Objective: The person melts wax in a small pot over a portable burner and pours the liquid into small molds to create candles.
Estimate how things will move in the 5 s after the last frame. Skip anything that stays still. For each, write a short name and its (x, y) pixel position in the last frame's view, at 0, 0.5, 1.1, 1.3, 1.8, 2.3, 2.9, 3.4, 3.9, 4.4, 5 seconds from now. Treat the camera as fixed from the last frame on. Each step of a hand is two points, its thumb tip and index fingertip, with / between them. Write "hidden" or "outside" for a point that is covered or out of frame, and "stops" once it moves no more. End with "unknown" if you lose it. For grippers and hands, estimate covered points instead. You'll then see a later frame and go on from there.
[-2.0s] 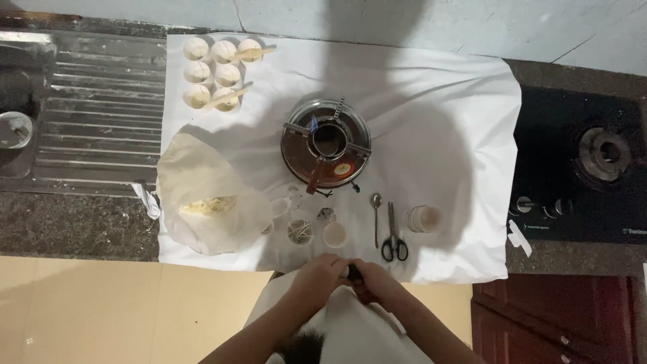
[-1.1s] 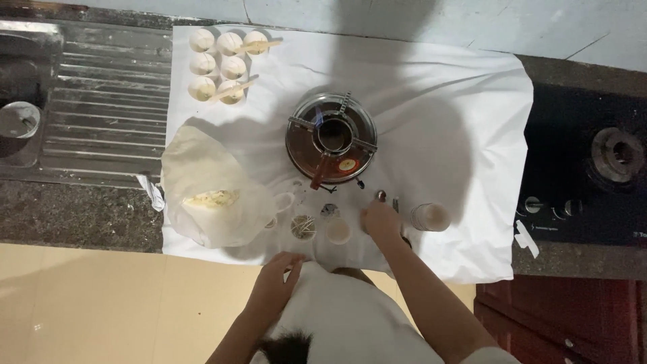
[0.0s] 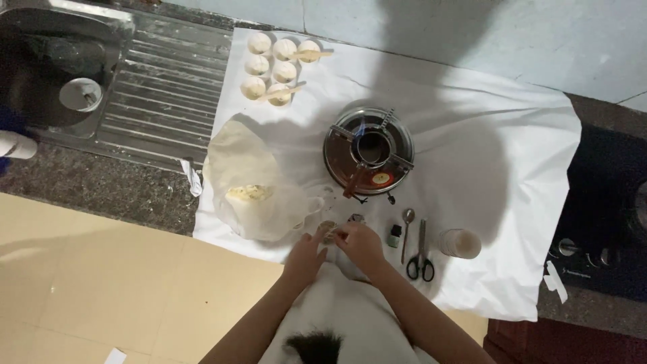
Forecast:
candle wick with metal tab: hidden (337, 237) (344, 232) (347, 234) (347, 240) (341, 246) (348, 246) (370, 245) (371, 248) (408, 247) (585, 243)
roll of adhesive dots with white backing strip: (296, 223) (296, 223) (296, 223) (296, 223) (296, 223) (296, 223) (296, 223) (291, 243) (286, 264) (369, 298) (412, 305)
left hand: (325, 249)/(326, 228) (325, 239)/(325, 235) (322, 242)/(323, 238) (331, 237)/(328, 225) (333, 238)/(333, 237) (335, 249)/(337, 259) (325, 241)/(333, 244) (316, 230)/(302, 232) (299, 266)/(290, 256) (386, 319)/(390, 278) (403, 308)/(433, 293)
right hand: (332, 233)/(339, 236) (343, 236)/(346, 240) (350, 234)/(353, 236) (360, 236)/(357, 239) (349, 248)/(356, 233) (342, 255)/(340, 248) (343, 246)/(345, 245) (357, 249)/(361, 252) (361, 253)/(360, 255) (460, 326)/(445, 321) (516, 225)/(535, 228)

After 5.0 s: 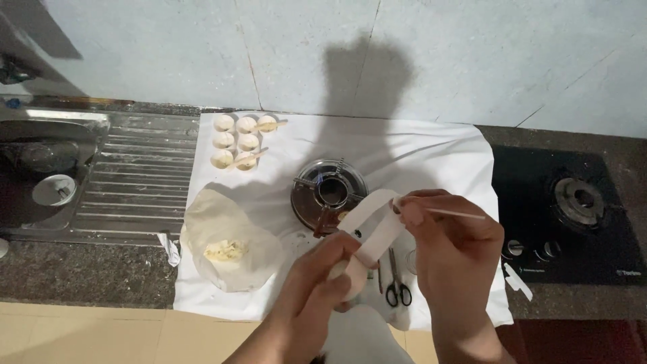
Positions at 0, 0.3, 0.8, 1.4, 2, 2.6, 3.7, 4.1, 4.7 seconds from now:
candle wick with metal tab: (443, 211) (432, 210) (445, 309) (435, 306) (426, 304) (416, 302) (356, 255) (369, 260) (398, 273)
roll of adhesive dots with white backing strip: (349, 277) (341, 271) (338, 290) (335, 301) (331, 302) (321, 296) (327, 268) (337, 268) (343, 277)
left hand: (346, 283)/(369, 273) (356, 249)/(370, 267) (369, 260)/(382, 263) (370, 262)/(385, 257) (365, 265)/(375, 265) (352, 260)/(366, 258) (341, 250)/(352, 268) (350, 253)/(363, 275) (362, 261)/(371, 278)
right hand: (406, 211)/(414, 209) (400, 210)/(403, 212) (401, 263)/(413, 267) (382, 258)/(398, 262) (377, 252)/(390, 262) (367, 257)/(384, 260) (524, 227)/(527, 231) (518, 249)/(520, 252) (379, 267)/(384, 260)

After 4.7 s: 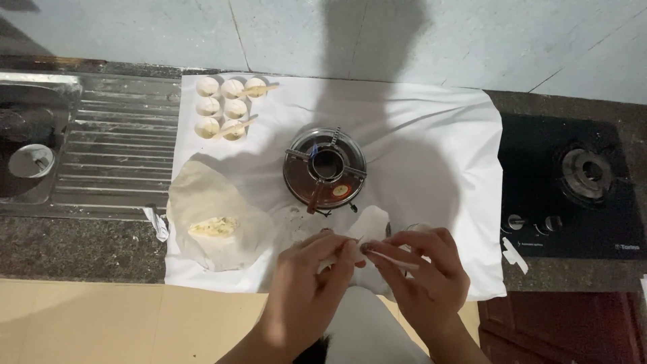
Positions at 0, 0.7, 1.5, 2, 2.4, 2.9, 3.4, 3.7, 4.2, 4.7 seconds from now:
candle wick with metal tab: (390, 259) (380, 266) (400, 261) (403, 263) (403, 261) (411, 266) (359, 262) (369, 258) (384, 252) (362, 256)
roll of adhesive dots with white backing strip: (328, 267) (322, 266) (315, 272) (316, 273) (314, 272) (320, 277) (315, 235) (312, 230) (317, 249) (314, 249)
left hand: (351, 246)/(361, 263) (342, 248)/(349, 267) (351, 259)/(354, 263) (353, 261)/(351, 263) (351, 258)/(355, 259) (357, 262)/(359, 263) (338, 257)/(333, 266) (340, 250)/(333, 258) (327, 248)/(337, 236) (329, 245)/(337, 230)
right hand: (370, 250)/(376, 245) (359, 252)/(363, 248) (365, 252)/(373, 247) (366, 251)/(374, 246) (366, 251)/(375, 252) (371, 251)/(376, 245) (349, 246)/(352, 240) (339, 240)/(346, 234) (350, 236)/(348, 229) (338, 240)/(339, 229)

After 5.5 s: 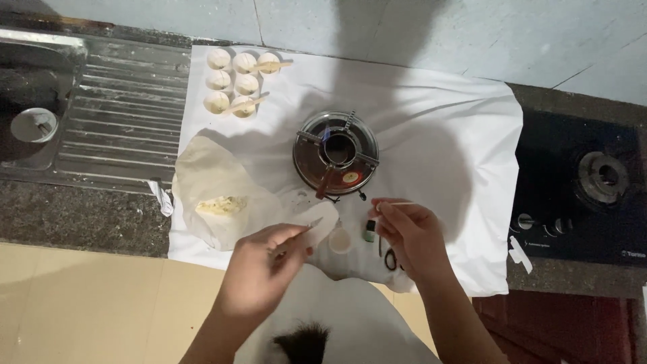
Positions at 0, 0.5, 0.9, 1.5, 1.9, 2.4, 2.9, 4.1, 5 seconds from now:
candle wick with metal tab: (395, 204) (392, 232) (382, 239) (385, 238) (389, 242) (395, 234) (384, 260) (359, 244) (371, 243)
roll of adhesive dots with white backing strip: (291, 247) (273, 255) (273, 244) (274, 231) stops
small white paper cup: (340, 241) (340, 241) (340, 241) (340, 241) (344, 238) (359, 229) (370, 258) (348, 248) (369, 246)
left hand: (304, 240)/(316, 239) (279, 261)/(275, 238) (286, 237)/(277, 219) (338, 251)/(328, 229) (343, 256)/(338, 222) (361, 255)/(351, 207) (362, 268)/(364, 214) (349, 261)/(355, 216) (361, 286)/(342, 218)
right hand: (385, 206)/(376, 213) (377, 237)/(376, 247) (371, 244)/(370, 249) (375, 244)/(373, 247) (380, 248)/(377, 254) (375, 241)/(370, 240) (364, 239)/(368, 242) (357, 230)/(374, 253) (382, 243)/(392, 259)

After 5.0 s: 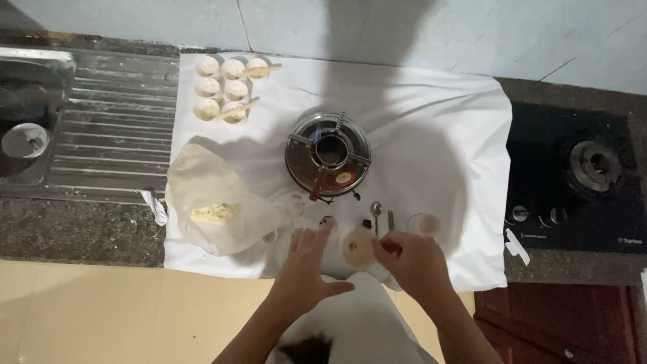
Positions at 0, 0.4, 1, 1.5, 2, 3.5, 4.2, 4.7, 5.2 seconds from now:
candle wick with metal tab: (362, 245) (346, 240) (341, 237) (336, 240) stops
small white paper cup: (360, 248) (340, 241) stops
small metal pot with wooden handle: (330, 151) (330, 151) (330, 151) (330, 151) (330, 151) (333, 147) (360, 184) (354, 225) (349, 228)
left hand: (354, 288)/(333, 221) (321, 277)/(312, 251) (307, 265)/(306, 250) (304, 262)/(301, 268) (308, 262)/(295, 285) (302, 266)/(286, 285) (300, 273)/(288, 292) (277, 290)/(268, 312) (244, 325)/(245, 340)
right hand: (374, 245)/(385, 260) (356, 238)/(365, 250) (351, 234)/(357, 246) (359, 232)/(359, 231) (325, 203)/(330, 205) (346, 188)/(343, 191) (391, 230)/(387, 227) (395, 261)/(395, 253) (388, 265)/(389, 253)

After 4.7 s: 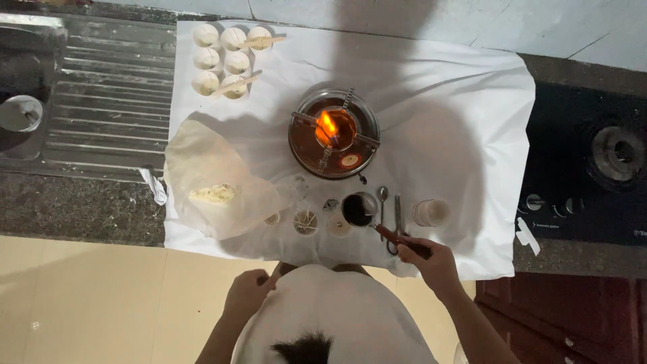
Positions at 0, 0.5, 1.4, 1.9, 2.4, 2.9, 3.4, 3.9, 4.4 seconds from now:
small metal pot with wooden handle: (359, 209) (353, 213) (352, 215) (352, 217) (350, 219) (349, 222) (355, 204) (343, 127) (338, 125)
left hand: (278, 273)/(268, 294) (244, 305)/(245, 319) (242, 309)/(243, 325) (241, 311)/(242, 324) (242, 311)/(243, 324) (242, 310)/(243, 324) (242, 309)/(243, 322) (243, 309)/(245, 323) (242, 314)/(244, 329)
right hand: (400, 248)/(401, 239) (392, 252)/(394, 240) (394, 254)/(396, 241) (395, 256)/(398, 242) (395, 256)/(399, 244) (396, 257)/(398, 243) (401, 238)/(402, 235) (372, 156)/(368, 162) (354, 166)/(349, 168)

